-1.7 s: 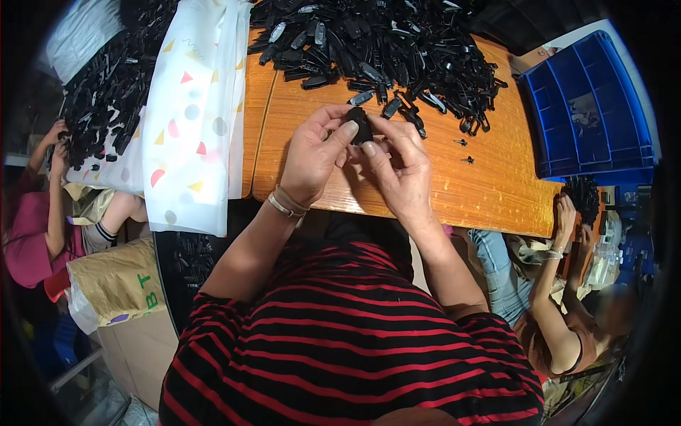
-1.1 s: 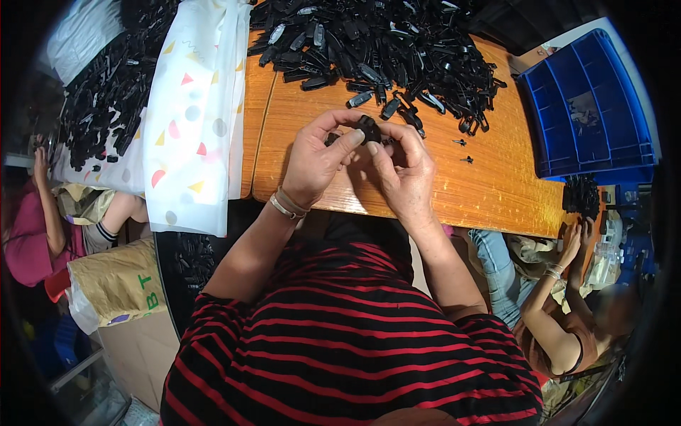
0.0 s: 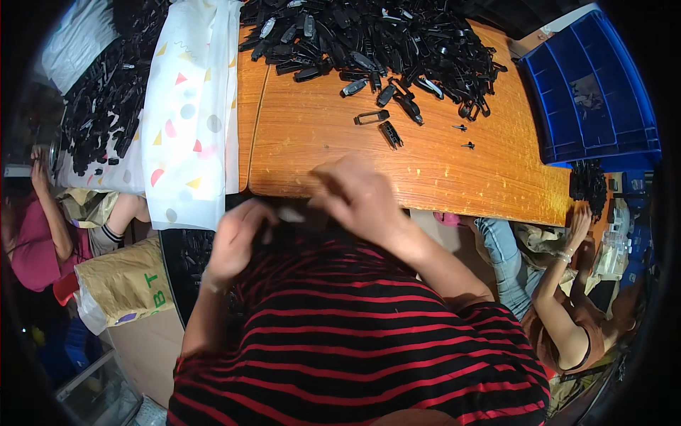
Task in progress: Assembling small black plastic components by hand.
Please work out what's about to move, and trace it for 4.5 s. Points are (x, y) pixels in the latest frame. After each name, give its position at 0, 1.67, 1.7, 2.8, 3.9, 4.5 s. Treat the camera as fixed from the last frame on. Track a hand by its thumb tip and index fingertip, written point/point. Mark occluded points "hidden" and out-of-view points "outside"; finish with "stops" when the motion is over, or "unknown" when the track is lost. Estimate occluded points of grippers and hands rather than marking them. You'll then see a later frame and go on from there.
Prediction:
black plastic clip body: (390, 134) (331, 131) (331, 131) (341, 152) hidden hidden
black plastic loop frame: (371, 117) (346, 137) (347, 137) (344, 154) hidden hidden
black plastic loop frame: hidden hidden hidden hidden (403, 93) (369, 100)
left hand: (255, 211)/(266, 224) (335, 138)/(344, 119) (335, 138)/(343, 119) (333, 135)/(351, 144) (353, 98)/(347, 87) (357, 104)/(367, 88)
right hand: (323, 191)/(329, 163) (356, 141)/(352, 125) (354, 144)/(351, 125) (335, 165)/(354, 132) (404, 99)/(408, 89) (370, 106)/(375, 98)

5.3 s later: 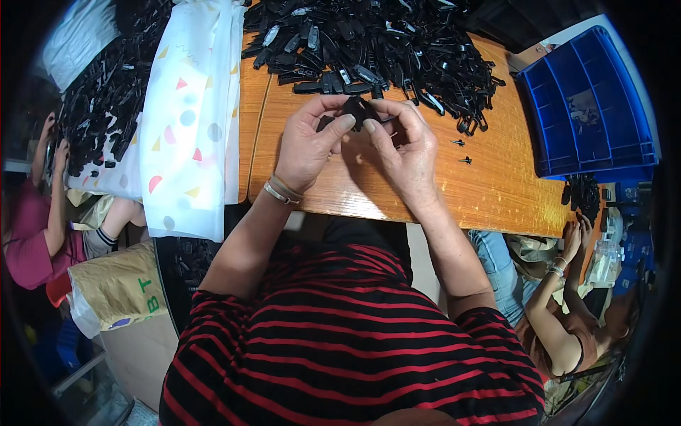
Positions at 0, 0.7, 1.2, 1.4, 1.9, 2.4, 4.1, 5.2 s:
black plastic clip body: (353, 111) (352, 128) (341, 148) (205, 135) hidden hidden hidden hidden
black plastic loop frame: (368, 115) (361, 134) (345, 151) (207, 140) hidden hidden hidden hidden
left hand: (350, 118)/(350, 101) (351, 136)/(355, 117) (335, 125)/(353, 139) (172, 104)/(193, 107) (380, 117)/(374, 114) (380, 126)/(375, 115) (372, 127)/(374, 110) (198, 280)/(197, 269)
right hand: (368, 124)/(372, 104) (357, 145)/(365, 127) (330, 160)/(347, 135) (366, 162)/(375, 138) (402, 171)/(412, 162) (414, 160)/(415, 153) (382, 137)/(390, 121) (366, 161)/(354, 146)

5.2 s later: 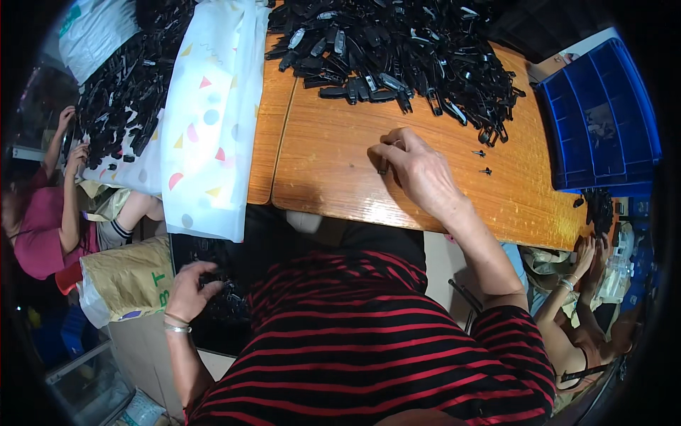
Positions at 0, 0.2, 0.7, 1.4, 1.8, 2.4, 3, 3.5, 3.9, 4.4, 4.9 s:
black plastic loop frame: (382, 165) (374, 164) (378, 149) (380, 121) (374, 120) (366, 139) hidden hidden hidden hidden hidden
black plastic clip body: (333, 93) (333, 93) (324, 83) (358, 113) (364, 117) (361, 133) hidden hidden hidden hidden hidden
black plastic clip body: hidden hidden (350, 91) (350, 91) (350, 91) (350, 91) (350, 91) (347, 107) (342, 114) (371, 122) (375, 125)
black plastic loop frame: hidden hidden hidden hidden hidden hidden hidden (420, 118) (409, 138) (403, 128) (384, 129)
left hand: (214, 277)/(215, 266) (276, 217)/(280, 207) (338, 99)/(333, 94) (355, 121)/(356, 105) (361, 126)/(360, 108) (356, 124)/(369, 120) (345, 91)/(345, 98) (338, 103)/(338, 96) (342, 119)/(335, 107) (368, 124)/(368, 111) (371, 132)/(373, 116)
right hand: (390, 168)/(379, 152) (390, 166)/(382, 154) (386, 156)/(390, 145) (380, 131)/(384, 118) (372, 133)/(377, 119) (357, 145)/(373, 125) (400, 129)/(408, 115) (424, 126)/(427, 112) (415, 138)/(420, 133) (402, 139)/(408, 126) (383, 138)/(389, 126)

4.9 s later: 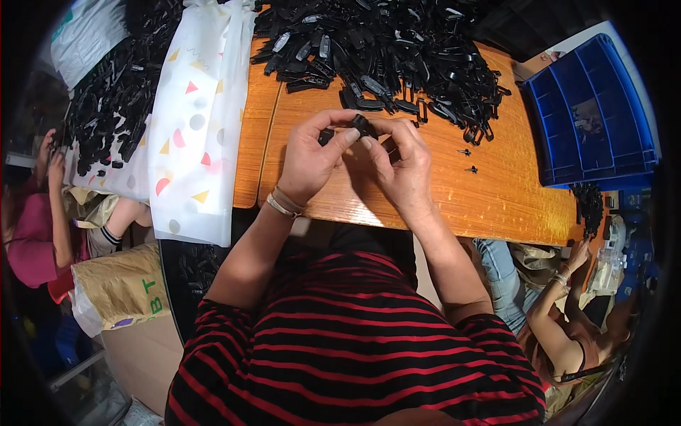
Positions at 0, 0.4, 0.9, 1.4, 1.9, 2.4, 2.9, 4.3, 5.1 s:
black plastic clip body: (359, 126) (357, 151) hidden hidden hidden hidden hidden hidden hidden
black plastic loop frame: (368, 130) (358, 154) hidden hidden hidden hidden hidden hidden hidden
black plastic loop frame: (405, 124) (405, 124) (397, 127) (390, 138) (385, 138) (380, 122) (373, 141) hidden hidden
black plastic clip body: (348, 98) (348, 98) (348, 98) (345, 102) (343, 106) (369, 117) (366, 135) hidden hidden
black plastic clip body: (370, 104) (370, 104) (370, 104) (370, 104) (370, 104) (370, 104) (370, 104) (377, 100) (378, 118)
black plastic loop frame: (422, 111) (422, 111) (422, 111) (422, 111) (422, 111) (422, 111) (422, 111) (428, 117) (415, 144)
left hand: (354, 133)/(357, 117) (349, 131)/(361, 138) (346, 110)/(343, 109) (334, 96)/(339, 94) (342, 112)/(345, 99) (362, 123)/(364, 109) (364, 139)/(371, 120) (372, 104)/(367, 99) (372, 125)/(367, 114)
right hand: (367, 139)/(372, 126) (341, 160)/(359, 138) (396, 135)/(396, 120) (387, 138)/(391, 129) (390, 146)/(401, 135) (377, 134)/(384, 123) (367, 147)/(383, 130) (424, 124)/(429, 114) (413, 148)/(420, 141)

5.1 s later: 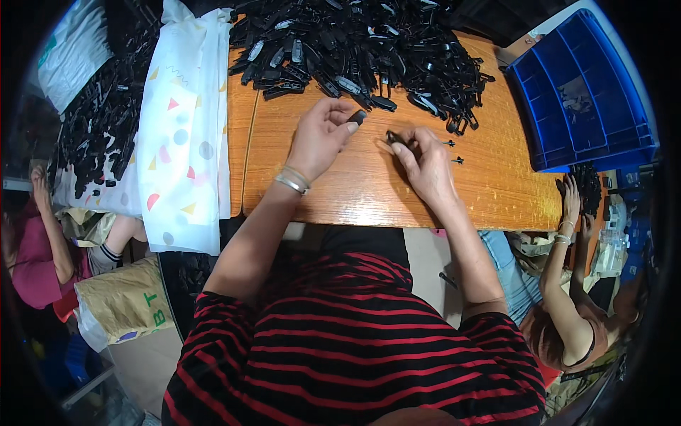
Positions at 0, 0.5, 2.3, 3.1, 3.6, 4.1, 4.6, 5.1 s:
black plastic loop frame: (396, 141) (369, 125) hidden hidden hidden hidden hidden hidden
black plastic clip body: hidden hidden (353, 100) (354, 121) (348, 121) (348, 122) (343, 137) (343, 155)
black plastic loop frame: hidden hidden hidden (373, 124) (362, 126) (359, 128) (349, 142) (346, 158)
left hand: (352, 125)/(347, 115) (356, 130)/(357, 117) (345, 100)/(346, 89) (347, 121)/(352, 117) (351, 127)/(351, 116) (344, 129)/(345, 116) (344, 139)/(351, 126) (343, 128)/(355, 144)
right hand: (396, 145)/(403, 137) (370, 134)/(373, 123) (384, 98)/(389, 87) (372, 126)/(372, 116) (362, 134)/(364, 116) (357, 139)/(363, 121) (343, 156)/(355, 136) (346, 163)/(353, 145)

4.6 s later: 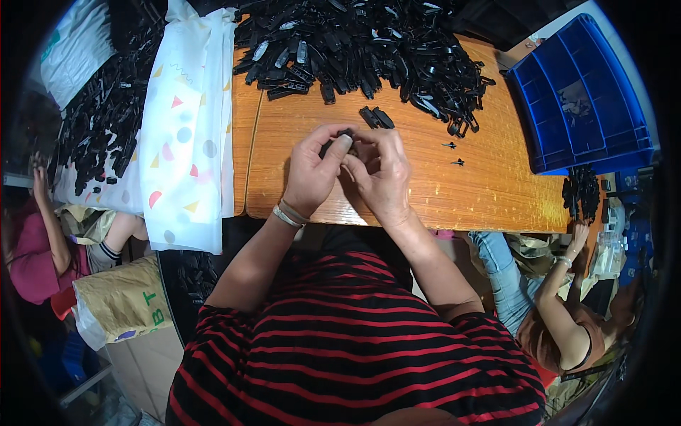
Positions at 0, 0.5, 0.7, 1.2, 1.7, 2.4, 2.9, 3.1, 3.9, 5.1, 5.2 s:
black plastic clip body: (347, 137) (346, 155) hidden hidden hidden hidden hidden hidden hidden hidden hidden
black plastic loop frame: (352, 143) (349, 159) hidden hidden hidden hidden hidden hidden hidden hidden hidden
black plastic clip body: (369, 117) (369, 117) (369, 117) (368, 124) (354, 121) (358, 126) (353, 139) (352, 151) hidden hidden hidden
black plastic loop frame: hidden hidden hidden (417, 111) (370, 120) (371, 132) (363, 145) (359, 156) hidden hidden hidden
black plastic loop frame: hidden hidden hidden hidden (416, 113) (416, 113) (416, 113) (416, 113) (419, 109) (401, 125) (389, 122)
left hand: (347, 139)/(354, 126) (346, 129)/(358, 145) (363, 129)/(360, 123) (358, 125)/(358, 116) (363, 124)/(361, 114) (356, 133)/(357, 117) (353, 143)/(358, 124) (346, 142)/(354, 134) (222, 253)/(222, 243) (379, 128)/(381, 118) (376, 128)/(378, 117)
right hand: (346, 157)/(359, 137) (349, 164)/(356, 145) (415, 124)/(423, 113) (425, 122)/(431, 118) (371, 135)/(375, 120) (370, 143)/(373, 124) (358, 155)/(370, 129) (343, 168)/(350, 132) (416, 112)/(421, 100) (400, 135)/(404, 125) (387, 133)/(392, 122)

